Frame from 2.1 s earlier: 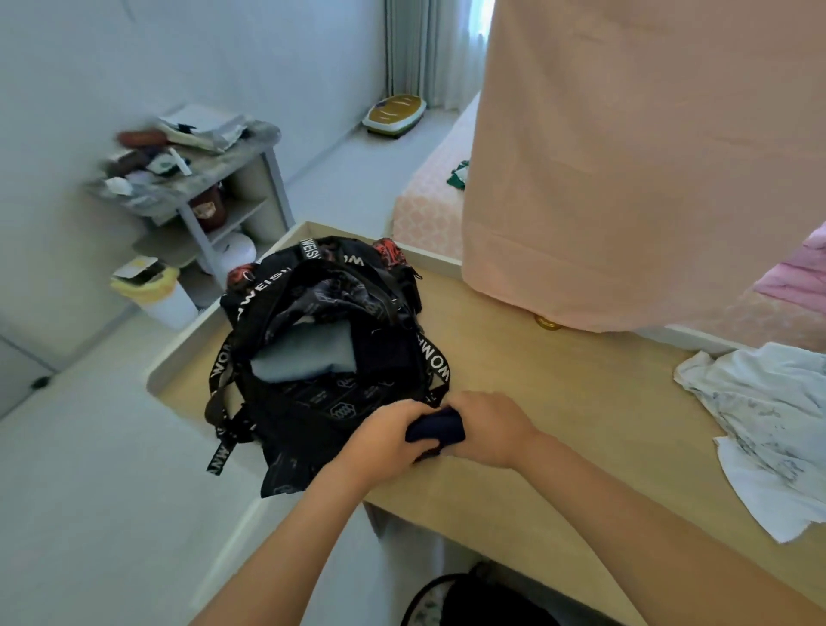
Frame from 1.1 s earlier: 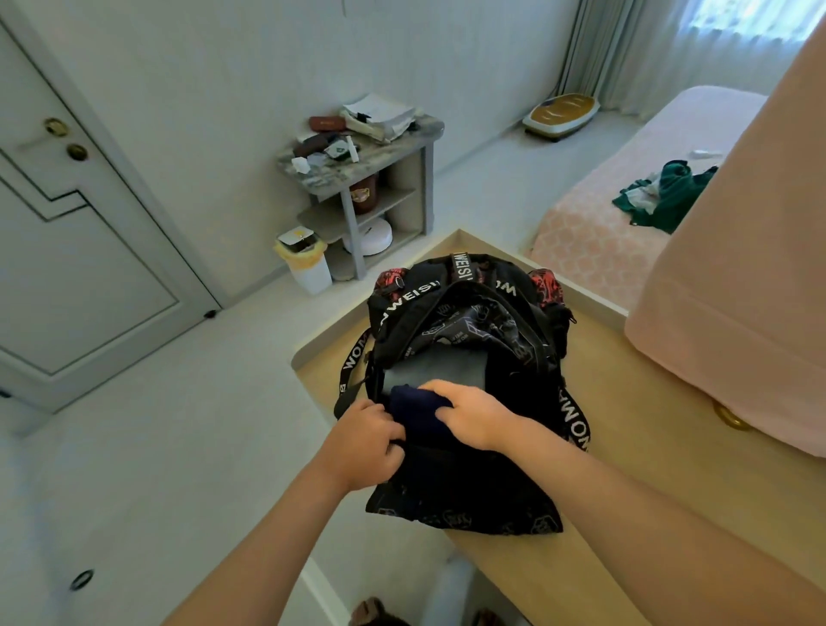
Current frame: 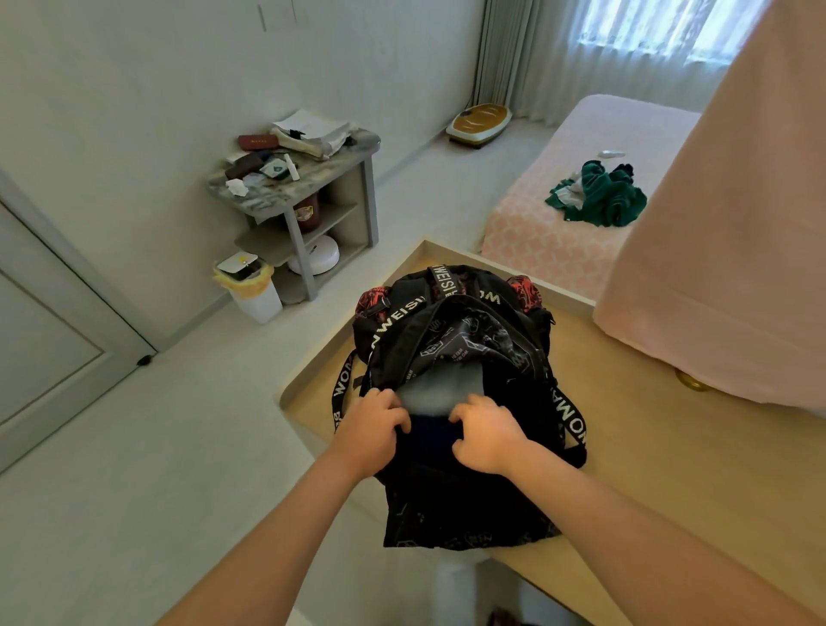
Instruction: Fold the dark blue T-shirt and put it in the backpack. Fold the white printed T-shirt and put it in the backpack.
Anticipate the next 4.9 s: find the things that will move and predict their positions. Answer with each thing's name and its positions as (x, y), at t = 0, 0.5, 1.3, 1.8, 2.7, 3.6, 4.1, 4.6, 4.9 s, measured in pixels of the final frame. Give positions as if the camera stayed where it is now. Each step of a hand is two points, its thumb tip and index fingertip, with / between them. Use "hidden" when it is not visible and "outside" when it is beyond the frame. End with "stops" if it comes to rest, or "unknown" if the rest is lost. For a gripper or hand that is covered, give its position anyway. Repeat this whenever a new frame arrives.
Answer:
dark blue T-shirt: (432, 436) (411, 434) (402, 441) stops
white printed T-shirt: outside outside outside outside outside outside outside outside (816, 412)
left hand: (388, 423)/(406, 427) (385, 436)/(393, 412) (542, 423)/(541, 402) outside outside outside outside outside outside
right hand: (454, 439)/(450, 413) (424, 430)/(420, 413) (555, 421)/(547, 410) outside outside outside outside outside outside

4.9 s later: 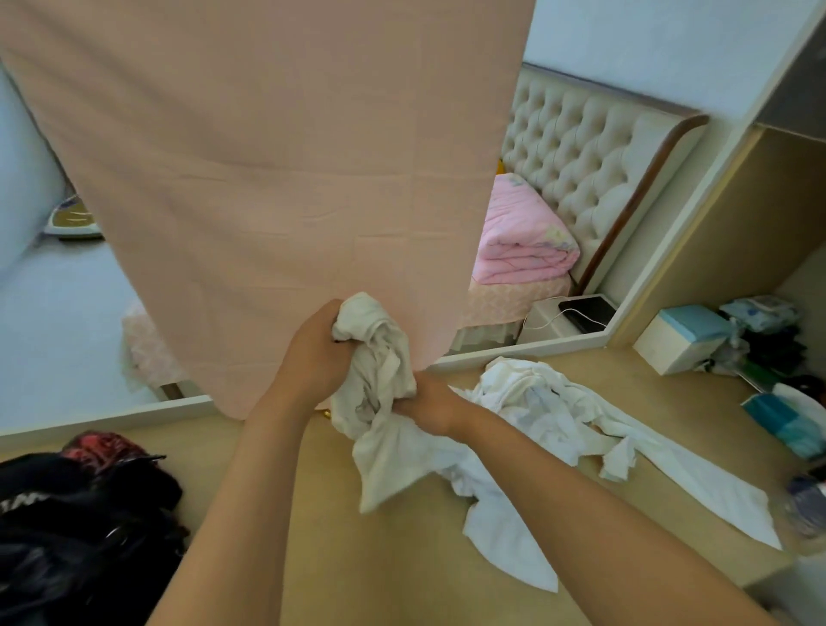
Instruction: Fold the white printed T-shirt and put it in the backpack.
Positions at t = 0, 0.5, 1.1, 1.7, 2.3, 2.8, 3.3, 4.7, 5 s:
white printed T-shirt: (383, 407) (374, 500) (329, 501) (295, 513) (320, 566) (337, 509) (337, 531) (388, 484) (402, 475)
plain white garment: (503, 529) (507, 495) (541, 486) (587, 446) (559, 471) stops
left hand: (352, 329)/(361, 307) (375, 437)/(378, 407) (396, 452)/(394, 453) (374, 495)/(374, 490) (272, 521)/(278, 508) (222, 532)/(248, 507) (211, 545)/(245, 519) (299, 482)/(301, 464) (320, 535)/(324, 509)
right hand: (384, 401)/(379, 382) (427, 457)/(430, 424) (526, 470)/(516, 459) (489, 451)/(494, 439) (347, 533)/(348, 529) (385, 497)/(383, 459) (325, 524)/(343, 507) (453, 415)/(465, 390) (353, 577)/(341, 531)

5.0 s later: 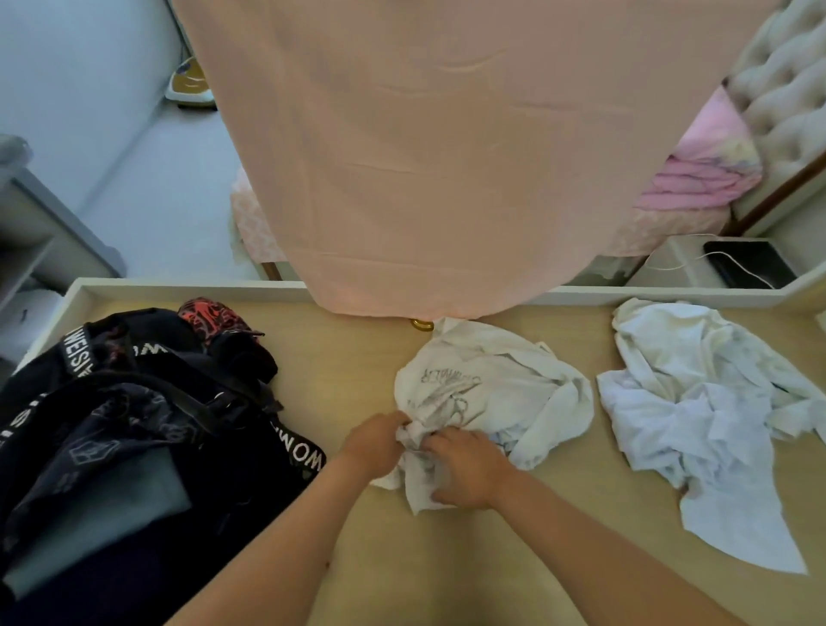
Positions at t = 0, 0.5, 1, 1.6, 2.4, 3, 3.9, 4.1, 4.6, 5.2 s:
white printed T-shirt: (484, 400) (425, 423) (436, 424) (363, 495) (311, 596) outside outside (483, 527) (448, 490) (444, 476)
left hand: (401, 442)/(407, 418) (350, 398)/(351, 377) (383, 471)/(370, 467) (267, 398)/(303, 378) (156, 345)/(68, 355) unknown
right hand: (431, 490)/(422, 444) (434, 440)/(425, 441) (400, 423)/(363, 399) (346, 380)/(304, 378) (516, 351)/(619, 415) unknown

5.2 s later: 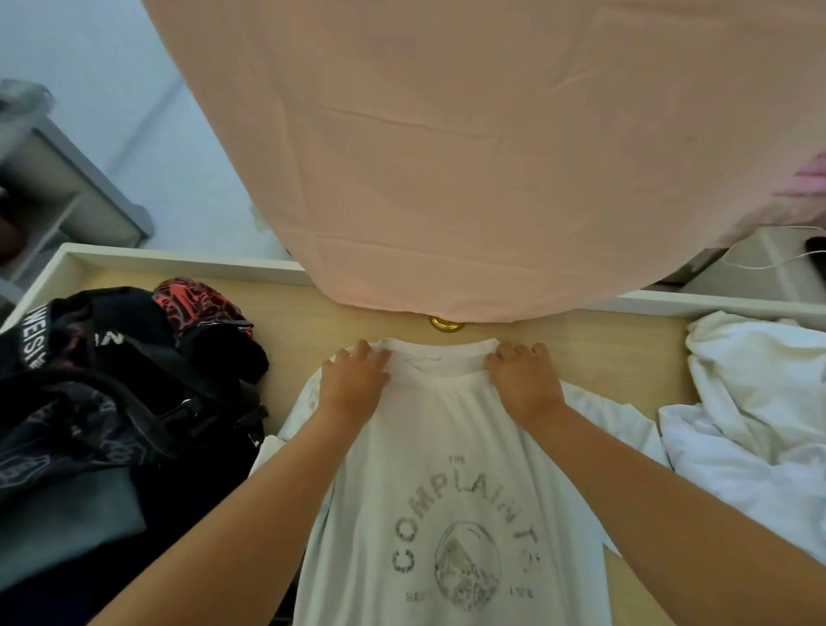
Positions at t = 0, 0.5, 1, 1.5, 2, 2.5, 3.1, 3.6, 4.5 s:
white printed T-shirt: (452, 516) (450, 513) (469, 518) (495, 512) (466, 493) (470, 535) (466, 598) (473, 515) (486, 467)
left hand: (384, 370)/(381, 343) (362, 359)/(366, 346) (499, 483)/(474, 431) (401, 446)/(399, 438) (385, 470)/(394, 433) outside outside (365, 508)/(390, 472) (406, 354)/(415, 326)
right hand: (502, 369)/(491, 360) (496, 383)/(486, 345) (615, 385)/(626, 389) (510, 453)/(505, 412) (498, 452)/(492, 404) (528, 589)/(523, 541) outside (614, 511)/(603, 463) (628, 368)/(625, 353)

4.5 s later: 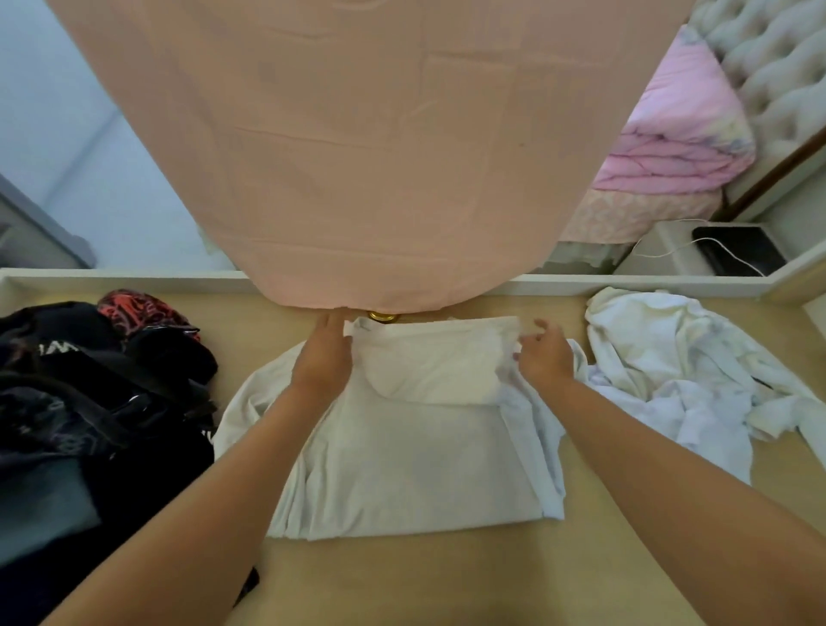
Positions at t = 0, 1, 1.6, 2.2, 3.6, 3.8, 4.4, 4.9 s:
white printed T-shirt: (419, 432) (433, 465) (410, 457) stops
left hand: (342, 340)/(350, 316) (411, 513)/(409, 488) (331, 415)/(319, 395) (347, 378)/(351, 389) (315, 442)/(324, 428) (303, 447)/(311, 433) (269, 368)/(271, 356) (281, 407)/(297, 406)
right hand: (531, 336)/(530, 325) (551, 479)/(557, 479) (488, 387)/(472, 360) (532, 351)/(539, 356) (401, 429)/(391, 427) (389, 428)/(388, 431) (401, 389)/(372, 360) (404, 369)/(398, 376)

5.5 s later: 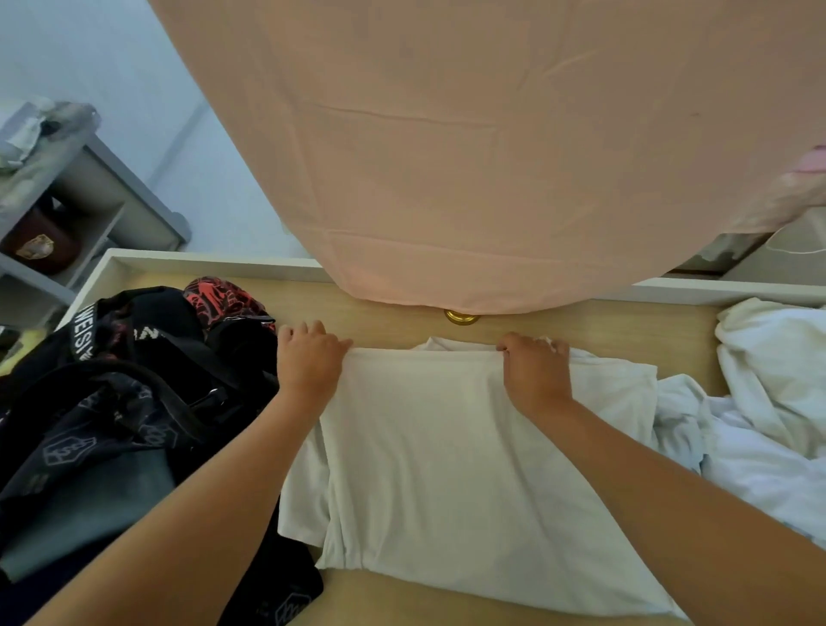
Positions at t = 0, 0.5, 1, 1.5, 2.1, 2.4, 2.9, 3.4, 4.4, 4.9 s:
white printed T-shirt: (471, 471) (478, 470) (479, 483) (483, 501) (477, 529) (472, 502) (479, 512) (475, 484) (488, 499) (498, 510)
left hand: (338, 344)/(338, 348) (342, 336)/(342, 319) (351, 555)/(325, 569) (326, 564)/(331, 577) (308, 599)/(326, 570) (484, 582)/(477, 514) (548, 563)/(553, 504) (610, 474)/(631, 425) (664, 479)/(683, 412) (523, 424)/(549, 407)
right hand: (514, 353)/(502, 350) (517, 409)/(517, 365) (447, 602)/(455, 561) (498, 589)/(500, 585) (556, 561)/(539, 553) (656, 562)/(665, 578) (656, 599)/(629, 543) (685, 443)/(693, 419) (694, 463)/(711, 472) (689, 473)/(669, 465)

